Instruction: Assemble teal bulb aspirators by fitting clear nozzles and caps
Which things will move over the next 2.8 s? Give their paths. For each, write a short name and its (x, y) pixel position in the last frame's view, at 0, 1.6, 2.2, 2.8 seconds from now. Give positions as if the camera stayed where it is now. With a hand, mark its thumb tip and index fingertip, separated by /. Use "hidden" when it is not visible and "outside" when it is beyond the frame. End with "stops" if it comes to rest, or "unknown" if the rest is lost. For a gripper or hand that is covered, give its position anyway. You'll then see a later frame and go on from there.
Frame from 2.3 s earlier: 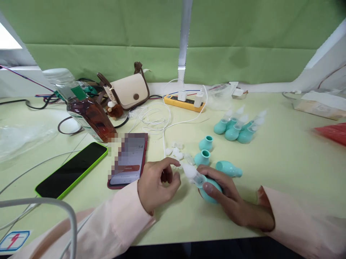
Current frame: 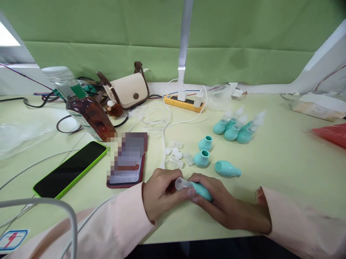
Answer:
teal aspirator bulb: (201, 191) (244, 157) (220, 145) (221, 150)
clear plastic nozzle collar: (183, 184) (179, 180) (180, 169) hidden
left hand: (190, 189)/(180, 196) (186, 181)/(182, 180) (169, 169)/(182, 163) (179, 181)/(187, 179)
right hand: (192, 194)/(188, 190) (246, 155)/(241, 146) (217, 140)/(221, 139) (241, 118)/(257, 96)

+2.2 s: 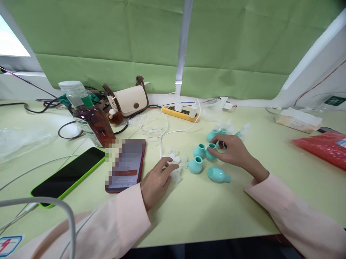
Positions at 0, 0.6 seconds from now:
left hand: (166, 174)/(179, 169) (176, 185)/(183, 183)
right hand: (210, 148)/(213, 147) (229, 129)/(240, 111)

